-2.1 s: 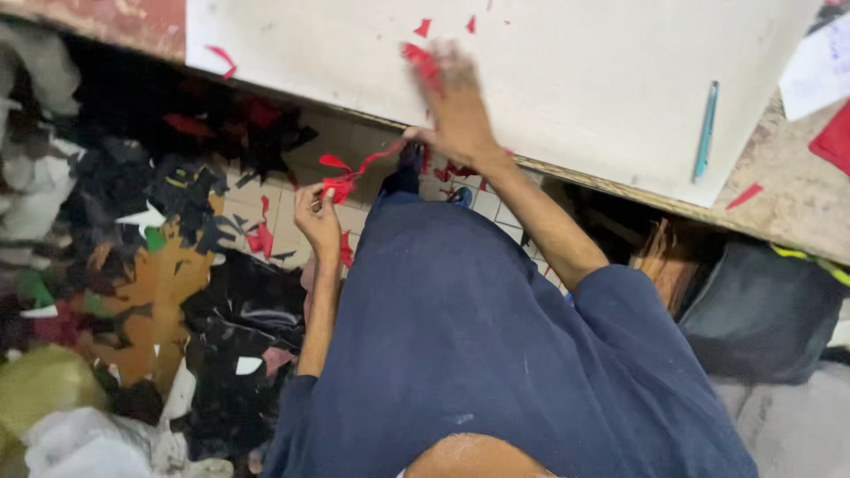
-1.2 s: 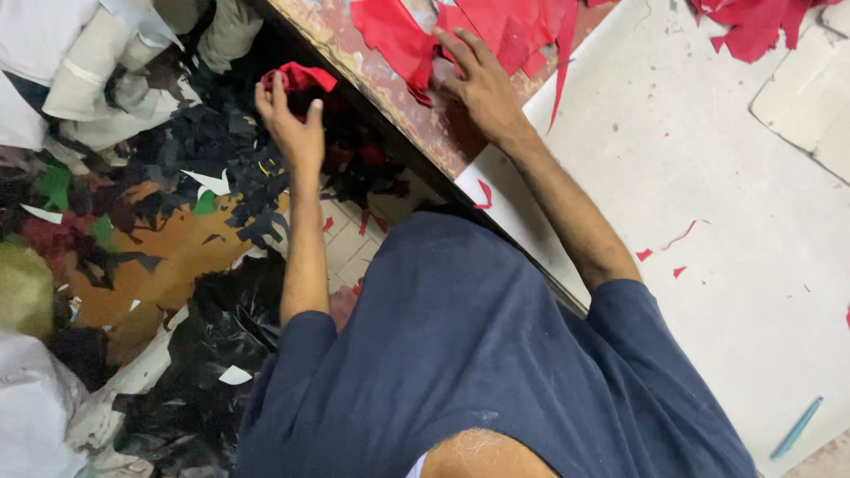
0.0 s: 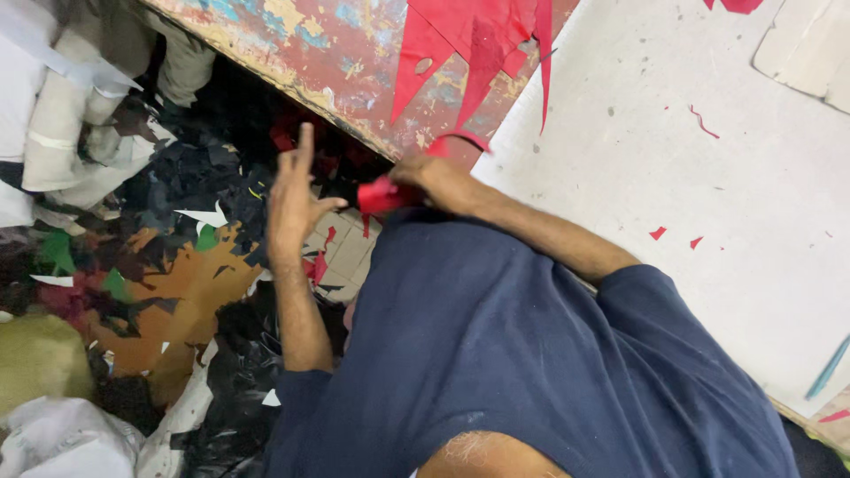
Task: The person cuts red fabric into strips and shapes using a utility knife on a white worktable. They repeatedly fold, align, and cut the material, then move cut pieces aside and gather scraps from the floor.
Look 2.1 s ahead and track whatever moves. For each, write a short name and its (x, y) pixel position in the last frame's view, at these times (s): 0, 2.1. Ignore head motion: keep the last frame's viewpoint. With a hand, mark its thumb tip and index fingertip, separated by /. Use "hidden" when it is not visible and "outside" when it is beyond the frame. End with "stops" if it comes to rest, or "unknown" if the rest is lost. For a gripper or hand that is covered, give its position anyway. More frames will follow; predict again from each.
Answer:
heap of red fabric pieces: (475, 37) outside
left hand: (339, 209)/(302, 135) (355, 34)/outside
right hand: (414, 191)/(389, 177) outside

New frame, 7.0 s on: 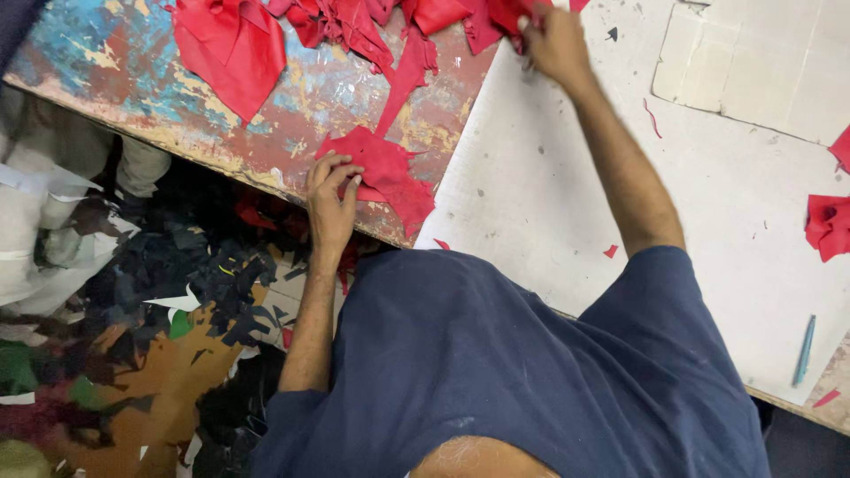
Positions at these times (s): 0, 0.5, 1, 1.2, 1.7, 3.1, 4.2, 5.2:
jagged red fabric scrap: (385, 170) (375, 172) (374, 166) (366, 154) (348, 190) (342, 249) hidden hidden
small red fabric piece: hidden hidden (449, 56) (399, 186) hidden hidden hidden hidden
left hand: (357, 179)/(359, 170) (348, 175)/(352, 166) (334, 156)/(301, 132) (337, 139)/(323, 130) (373, 218)/(371, 186) (311, 263)/(323, 260) (304, 305)/(261, 303) (346, 280)/(336, 267)

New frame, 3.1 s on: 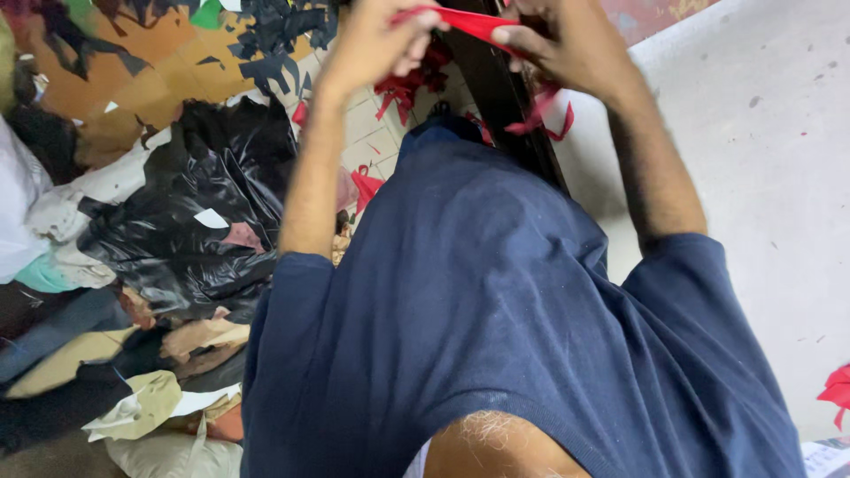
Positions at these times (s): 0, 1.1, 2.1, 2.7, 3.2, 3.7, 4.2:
narrow pointed red fabric sliver: outside outside hidden hidden outside outside (457, 13)
left hand: (434, 11)/(442, 23) (364, 72)/(328, 31) (429, 78)/(430, 55) outside outside outside (449, 9)/outside
right hand: (502, 32)/(507, 40) outside unknown

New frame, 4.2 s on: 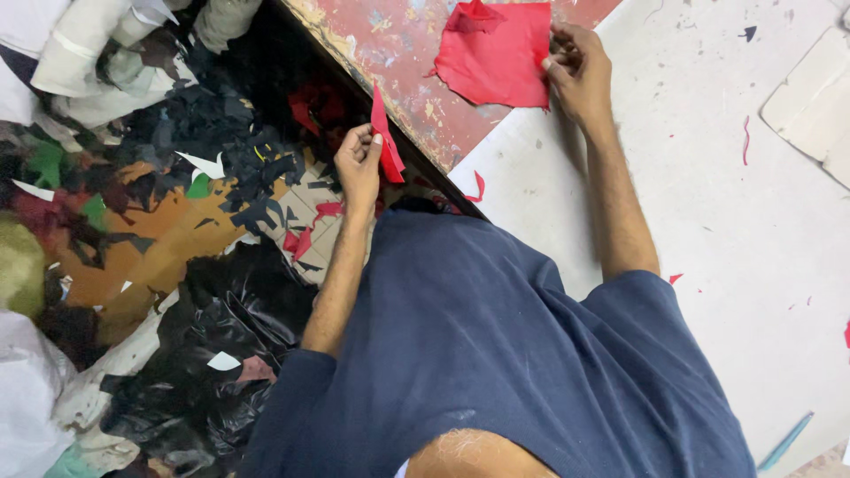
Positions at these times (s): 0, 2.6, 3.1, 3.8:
long ragged red fabric strip: hidden (373, 58) (387, 61) (589, 163)
left hand: (378, 137)/(378, 129) outside (378, 28)/(373, 6) (549, 121)/(571, 164)
right hand: (548, 63)/(558, 28) outside (426, 11)/outside (624, 190)/(650, 167)

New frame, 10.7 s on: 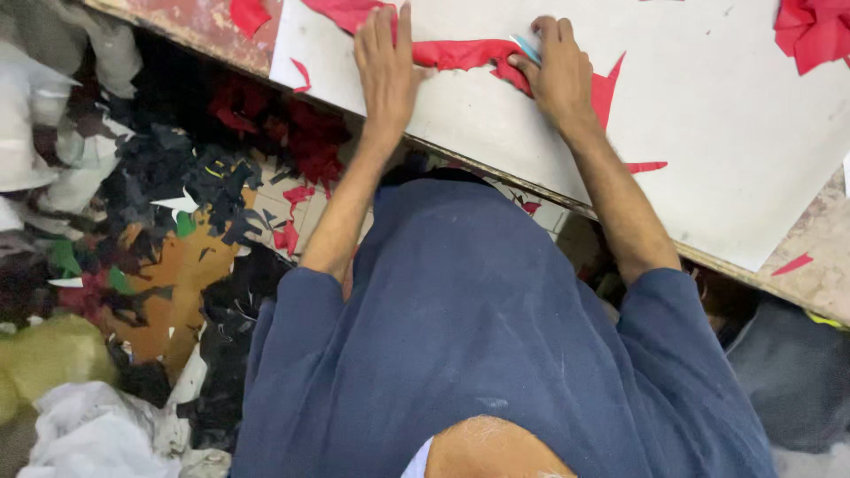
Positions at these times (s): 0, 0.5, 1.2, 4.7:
light blue utility knife: (527, 49) (762, 134) (657, 165) (610, 123)
long ragged red fabric strip: (458, 53) (547, 124) (495, 90) (484, 43)
left hand: (429, 72)/(412, 23) (409, 83)/(400, 79) (364, 26)/(349, 21) unknown
right hand: (513, 68)/(532, 39) (713, 154)/(739, 160) (665, 167)/(677, 151) (618, 145)/(606, 122)

